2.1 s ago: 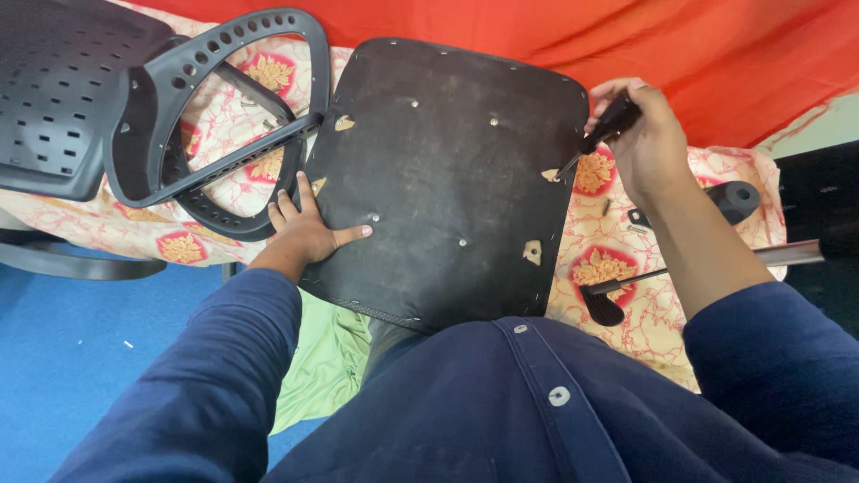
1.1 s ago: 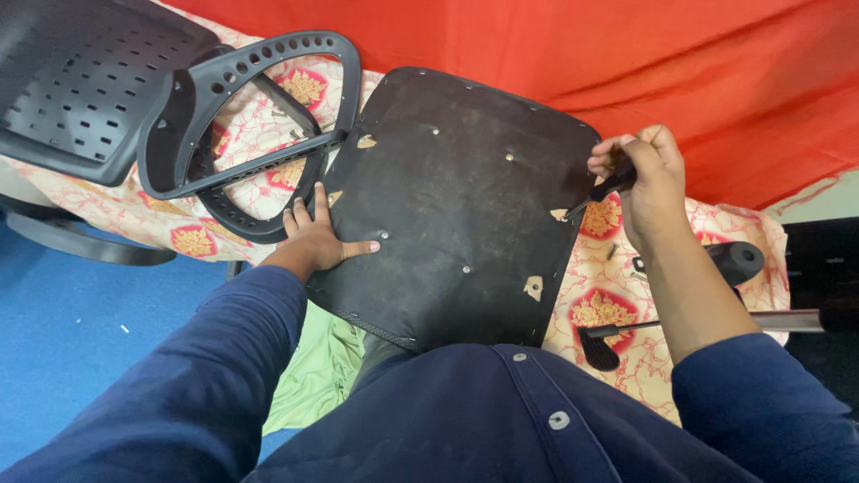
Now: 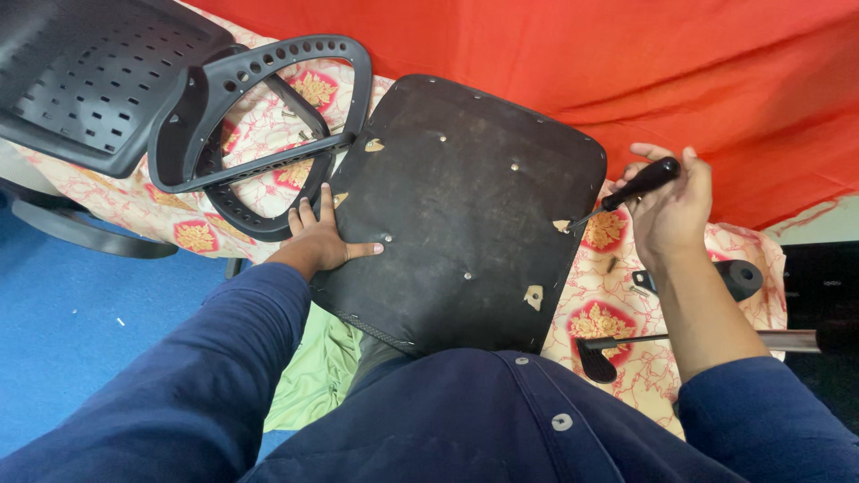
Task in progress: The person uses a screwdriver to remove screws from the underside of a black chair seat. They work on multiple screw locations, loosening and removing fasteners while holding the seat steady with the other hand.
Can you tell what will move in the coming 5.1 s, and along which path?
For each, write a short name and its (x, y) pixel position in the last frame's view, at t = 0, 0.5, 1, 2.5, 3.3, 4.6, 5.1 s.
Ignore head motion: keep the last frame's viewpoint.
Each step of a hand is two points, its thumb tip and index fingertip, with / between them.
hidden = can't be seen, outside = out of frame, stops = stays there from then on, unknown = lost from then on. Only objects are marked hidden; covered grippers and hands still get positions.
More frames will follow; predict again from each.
black-handled screwdriver: (627, 192) (607, 197) (600, 192) (601, 200) (603, 202) (596, 200) (602, 188)
right hand: (689, 154)/(642, 154) (643, 157)/(633, 165) (636, 154)/(618, 155) (629, 158)/(631, 161) (627, 148)/(631, 163) (610, 158)/(615, 167) (610, 152)/(597, 162)

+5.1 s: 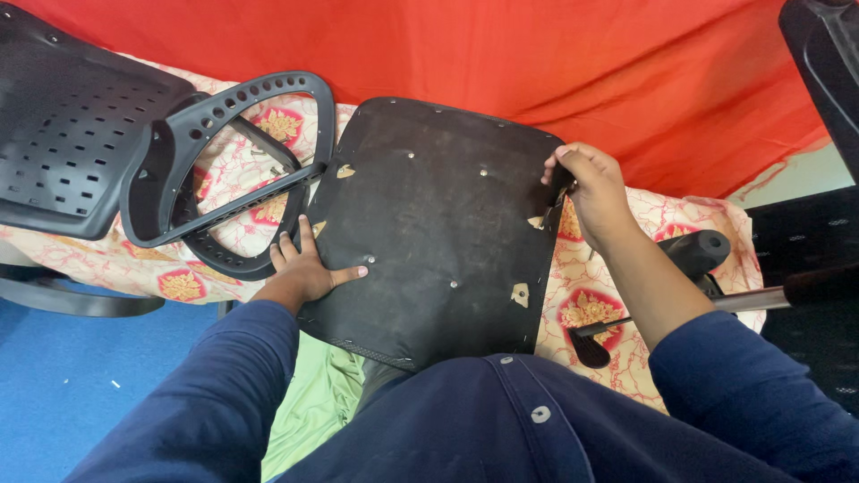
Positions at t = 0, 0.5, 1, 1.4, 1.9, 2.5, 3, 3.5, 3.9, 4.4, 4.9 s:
black-handled screwdriver: (564, 186) (561, 179) (567, 194) (563, 186) (565, 184) (557, 187) (551, 206) (555, 202) (552, 208) (557, 201) (556, 208)
right hand: (565, 151)/(555, 163) (578, 140)/(554, 153) (572, 144)/(577, 154) (564, 147)/(560, 156) (587, 149)/(558, 155) (551, 150)/(561, 150) (549, 197)/(571, 178) (557, 193)/(573, 163) (552, 207)/(565, 181) (573, 204)/(575, 173) (561, 202)/(576, 171)

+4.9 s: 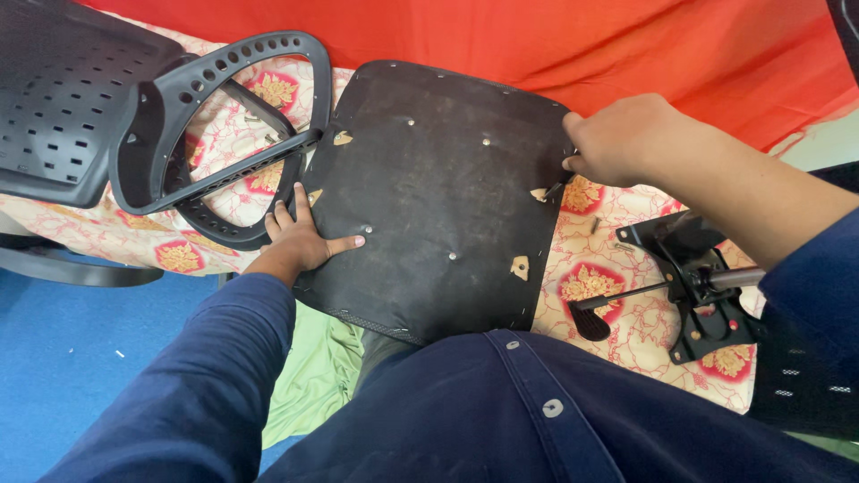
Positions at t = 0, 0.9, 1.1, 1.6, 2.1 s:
right hand: (573, 167)/(590, 135) (595, 180)/(606, 145) (586, 176)/(582, 149) (584, 179)/(600, 160) (586, 166)/(597, 136)

